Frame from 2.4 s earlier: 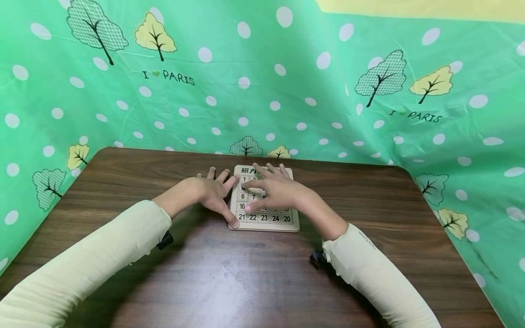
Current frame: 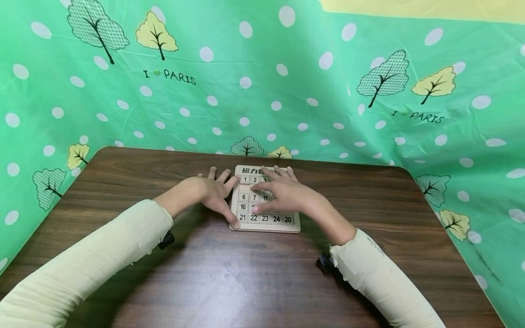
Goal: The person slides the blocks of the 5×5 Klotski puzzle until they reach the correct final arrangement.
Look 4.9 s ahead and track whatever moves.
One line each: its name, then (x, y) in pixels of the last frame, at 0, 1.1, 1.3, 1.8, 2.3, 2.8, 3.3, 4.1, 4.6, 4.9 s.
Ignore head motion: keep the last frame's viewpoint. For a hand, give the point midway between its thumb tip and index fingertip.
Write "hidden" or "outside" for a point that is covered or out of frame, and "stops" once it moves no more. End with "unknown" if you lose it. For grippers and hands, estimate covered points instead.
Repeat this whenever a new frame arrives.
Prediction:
wooden number tile 7: (254, 197) (255, 189) (255, 188) (255, 188) (255, 188) (255, 188) (255, 188) (265, 189) stops
wooden number tile 11: (265, 198) (265, 198) (265, 198) (264, 197) (254, 197) stops
right hand: (259, 201) (263, 197) (269, 201) (270, 208) (270, 199) (269, 205) (270, 210) (272, 200) stops

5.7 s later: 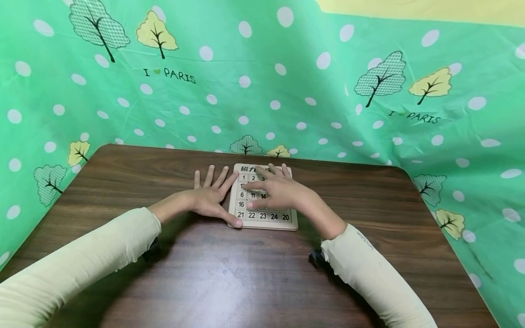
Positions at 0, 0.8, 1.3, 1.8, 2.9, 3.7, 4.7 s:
wooden number tile 12: (244, 186) (253, 186) (253, 186) (253, 186) (253, 187) (253, 195) (253, 195)
wooden number tile 11: (253, 195) (253, 195) (253, 195) (253, 195) (242, 195) stops
right hand: (253, 197) (253, 205) (252, 198) (260, 203) (261, 202) (267, 200) (268, 197)

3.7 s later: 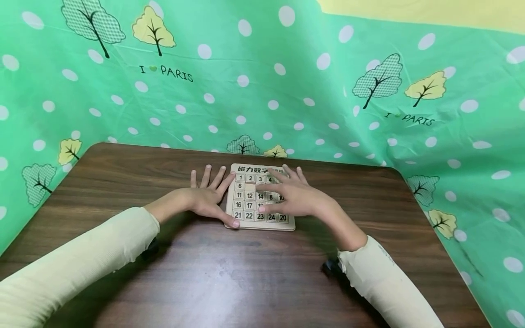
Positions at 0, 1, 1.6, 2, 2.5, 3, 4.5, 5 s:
wooden number tile 14: (260, 196) (260, 196) (260, 196) (260, 196) (260, 196) (260, 196) hidden (271, 196)
right hand: (265, 200) (266, 197) (271, 199) (274, 201) (279, 199) (269, 205) (271, 208) (279, 201)

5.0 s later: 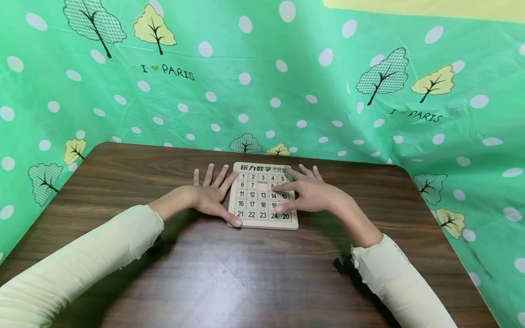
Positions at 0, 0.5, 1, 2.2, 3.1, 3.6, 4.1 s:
right hand: (282, 200) (275, 199) (290, 199) (293, 198) (295, 212) (294, 208) (298, 224)

